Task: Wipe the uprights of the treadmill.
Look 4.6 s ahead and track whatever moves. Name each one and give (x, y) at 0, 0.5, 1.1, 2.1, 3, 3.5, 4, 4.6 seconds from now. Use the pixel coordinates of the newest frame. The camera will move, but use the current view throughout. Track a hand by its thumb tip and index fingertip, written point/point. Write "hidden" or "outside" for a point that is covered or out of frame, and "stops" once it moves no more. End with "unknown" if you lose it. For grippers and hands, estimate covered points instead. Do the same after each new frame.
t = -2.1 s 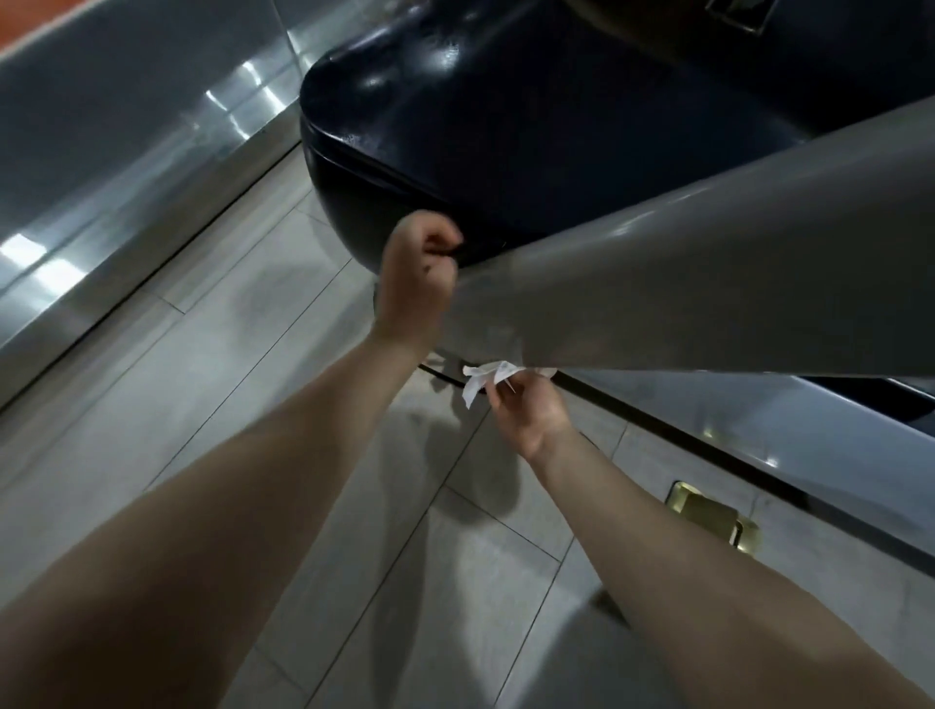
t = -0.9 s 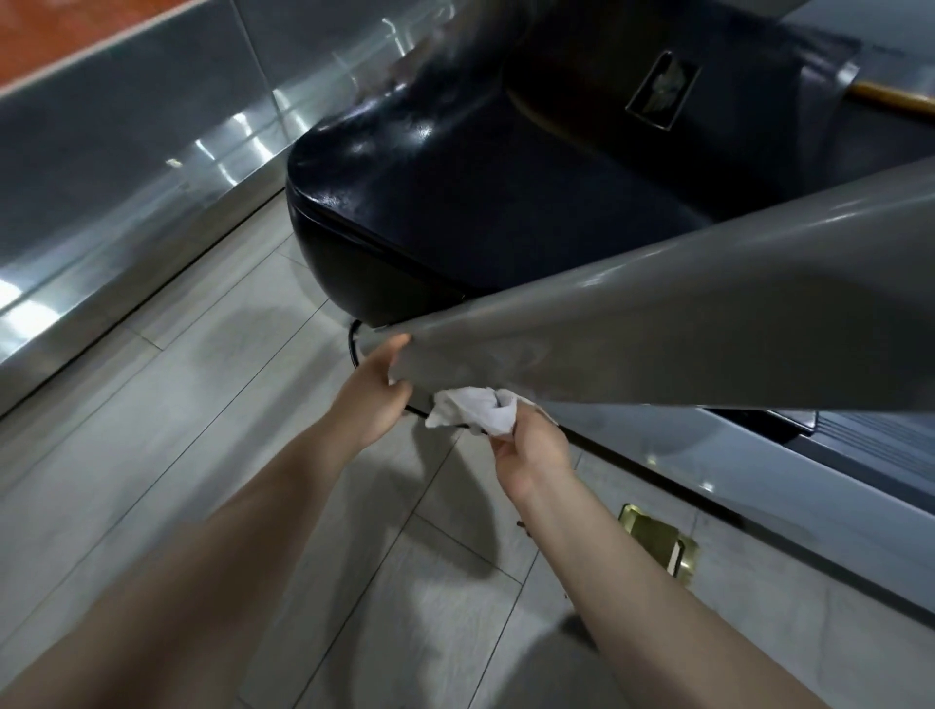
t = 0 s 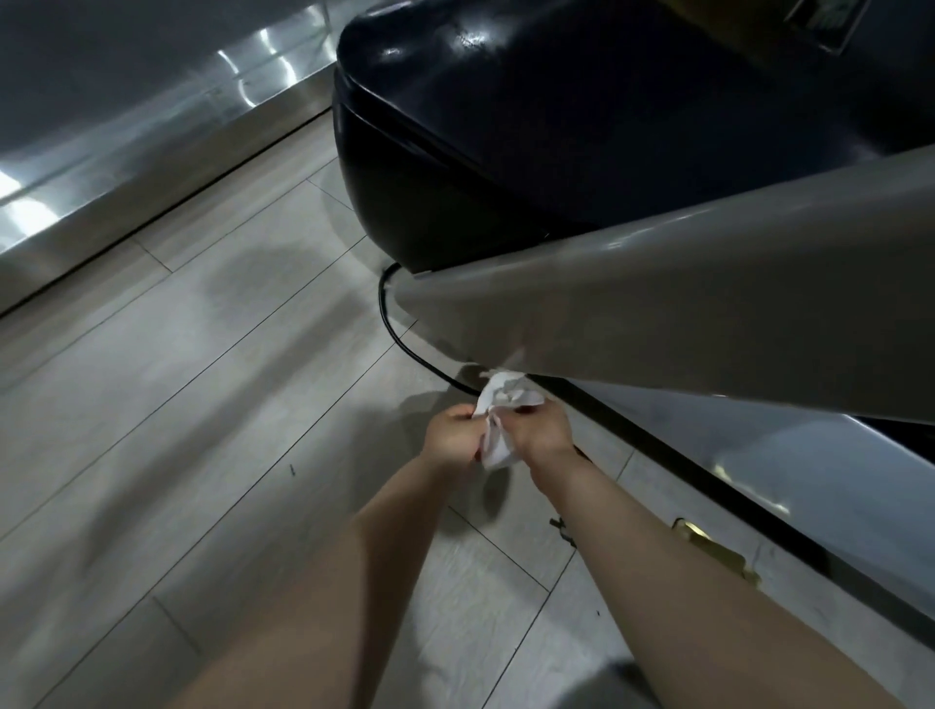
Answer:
white cleaning wipe: (503, 411) (418, 336) (419, 343) (612, 407) outside outside hidden hidden
left hand: (488, 429)/(491, 422) (392, 382)/(391, 367) (396, 279)/(427, 275) (457, 262)/(476, 218) (697, 194)/(764, 194) outside outside unknown
right hand: (492, 410)/(498, 412) (438, 314)/(426, 315) (451, 354)/(413, 316) (667, 439)/(594, 380) outside outside unknown

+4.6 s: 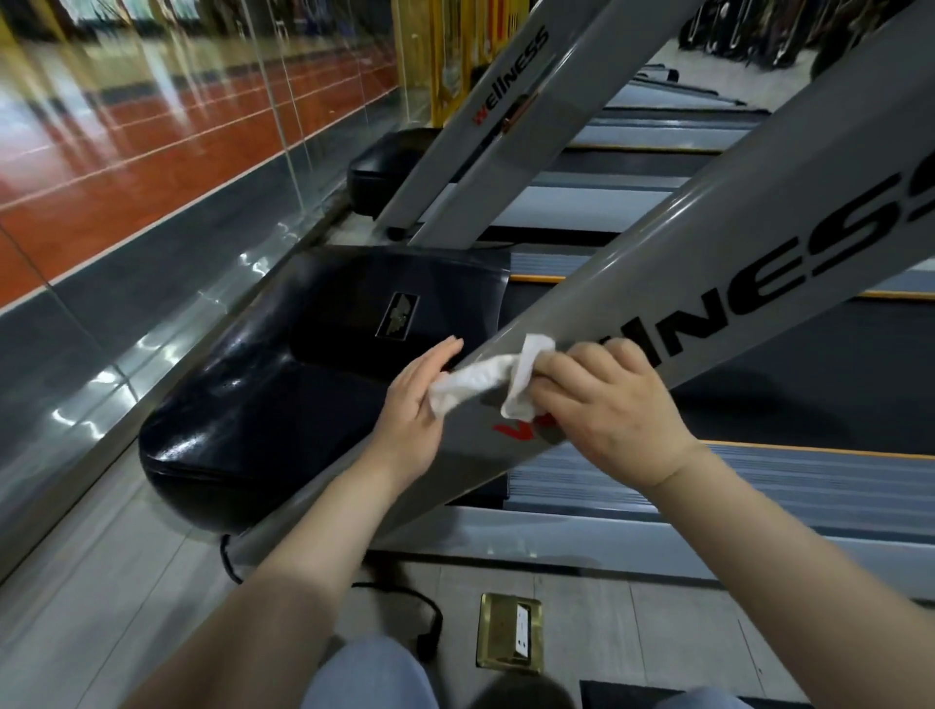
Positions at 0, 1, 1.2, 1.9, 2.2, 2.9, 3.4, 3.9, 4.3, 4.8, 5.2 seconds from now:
white cleaning wipe: (504, 374) (541, 398) (625, 369) (624, 256) (689, 205) (899, 70) outside outside hidden hidden hidden
left hand: (447, 372)/(462, 339) (489, 319)/(528, 313) (487, 320)/(528, 314) (503, 319)/(548, 310) (647, 190)/(688, 186) (667, 171)/(730, 180) outside outside outside outside outside
right hand: (553, 378)/(539, 380) (593, 407)/(574, 409) (639, 397)/(638, 389) (615, 297)/(630, 289) (668, 264)/(682, 252) (875, 128)/(895, 117) outside outside unknown

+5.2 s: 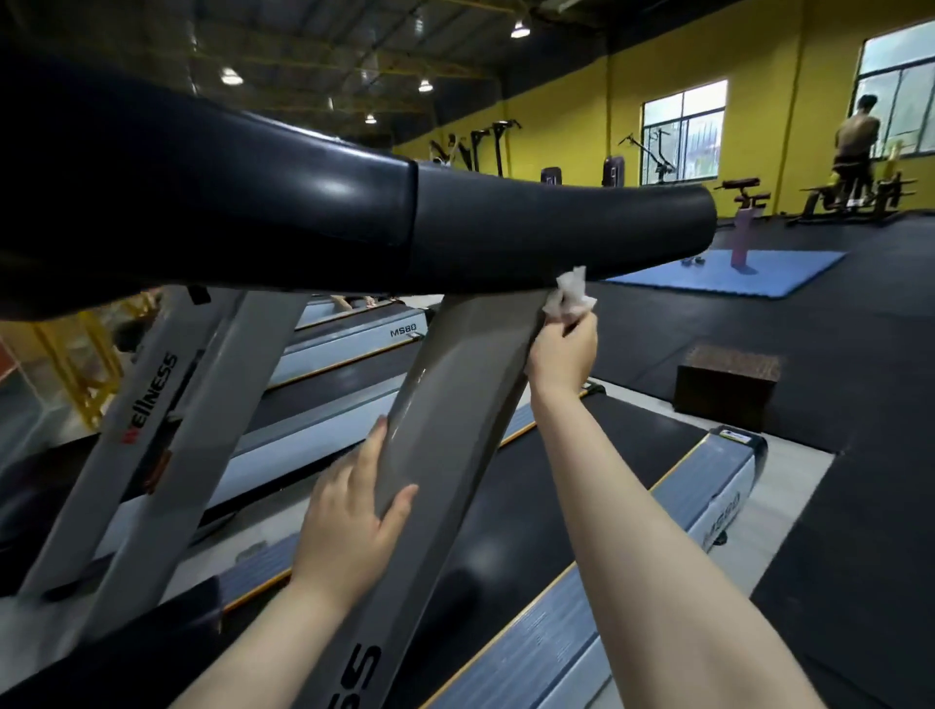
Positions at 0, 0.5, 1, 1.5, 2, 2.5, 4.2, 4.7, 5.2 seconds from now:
white cleaning wipe: (570, 298) (411, 173) outside outside outside outside hidden outside outside
left hand: (412, 484)/(379, 419) (355, 397)/(362, 300) outside outside outside outside unknown
right hand: (561, 322)/(555, 321) (417, 180)/(424, 176) outside outside outside outside outside outside outside

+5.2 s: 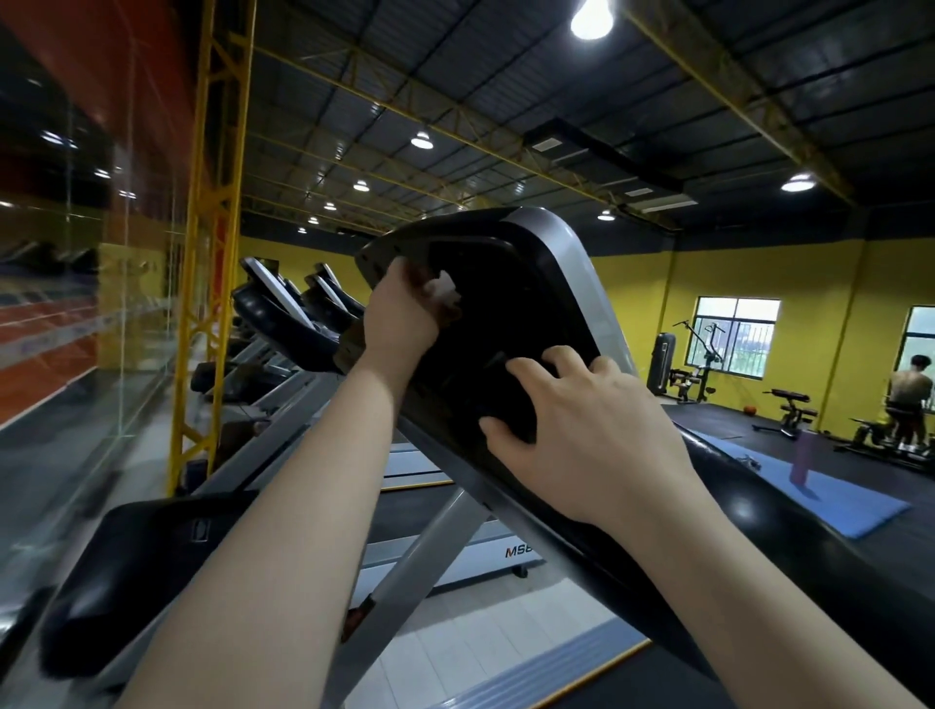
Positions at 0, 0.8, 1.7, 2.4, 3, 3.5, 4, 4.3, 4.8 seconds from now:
white cleaning wipe: (440, 289) (375, 275) (440, 200) (467, 204) (656, 318) (549, 330) (430, 413) (445, 496) (392, 468)
left hand: (454, 282)/(430, 281) (426, 229)/(427, 247) (403, 216)/(428, 220) (433, 203)/(463, 206) (599, 348)/(624, 355) (499, 384)/(553, 364) (474, 480)/(459, 428) (533, 544)/(483, 489) (416, 444)/(435, 431)
right hand: (482, 412)/(516, 370) (528, 301)/(552, 207) (505, 286)/(539, 197) (499, 287)/(530, 187) (681, 328)/(689, 275) (645, 412)/(620, 372) (655, 410)/(622, 372) (655, 411)/(622, 376) (644, 403)/(626, 379)

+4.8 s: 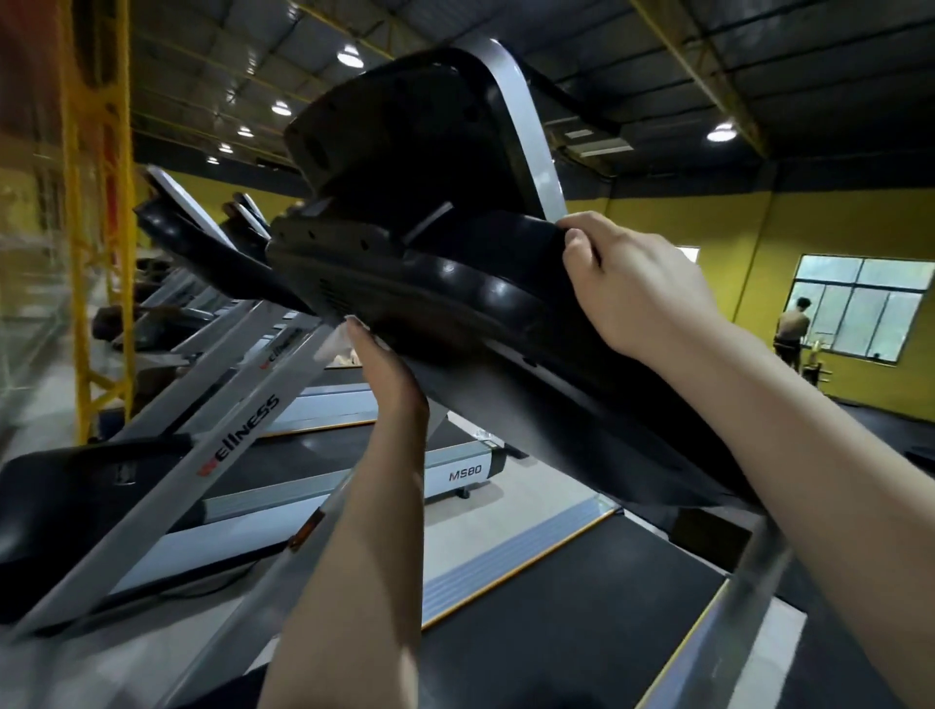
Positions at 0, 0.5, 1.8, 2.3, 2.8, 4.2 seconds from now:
white cleaning wipe: (339, 341) (355, 357) (423, 406) (462, 416) (584, 485) (619, 261)
left hand: (363, 314)/(381, 307) (396, 347)/(389, 334) (468, 389)/(456, 365) (561, 427)/(506, 396) (562, 488)/(569, 453) (659, 350)/(635, 292)
right hand: (577, 226)/(562, 217) (427, 314)/(427, 224) (482, 247)/(469, 225) (595, 256)/(561, 223) (610, 261)/(579, 217) (767, 322)/(729, 313)

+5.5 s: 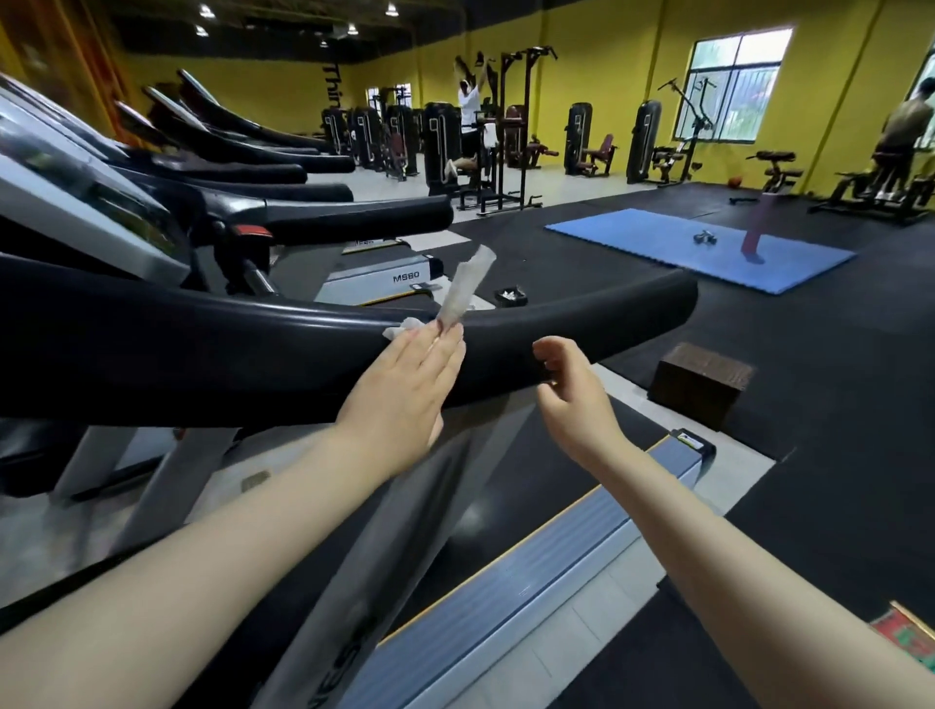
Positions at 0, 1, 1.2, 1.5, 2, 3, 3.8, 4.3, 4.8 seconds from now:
white cleaning wipe: (446, 307) (474, 329) (599, 303) (514, 322) (628, 301) (660, 332) (632, 344) (587, 361) (522, 382)
left hand: (435, 404)/(445, 335) (414, 284)/(418, 299) (444, 288)/(448, 300) (494, 291)/(497, 296) (592, 308)/(575, 299) (608, 307)/(593, 291) (500, 323)/(485, 279) (401, 329)/(376, 298) (396, 334)/(385, 301)
right hand: (547, 388)/(533, 349) (480, 307)/(460, 309) (611, 287)/(593, 298) (523, 302)/(509, 318) (640, 286)/(624, 288) (657, 334)/(671, 313) (617, 350)/(635, 335) (576, 378)/(583, 355) (527, 401)/(521, 388)

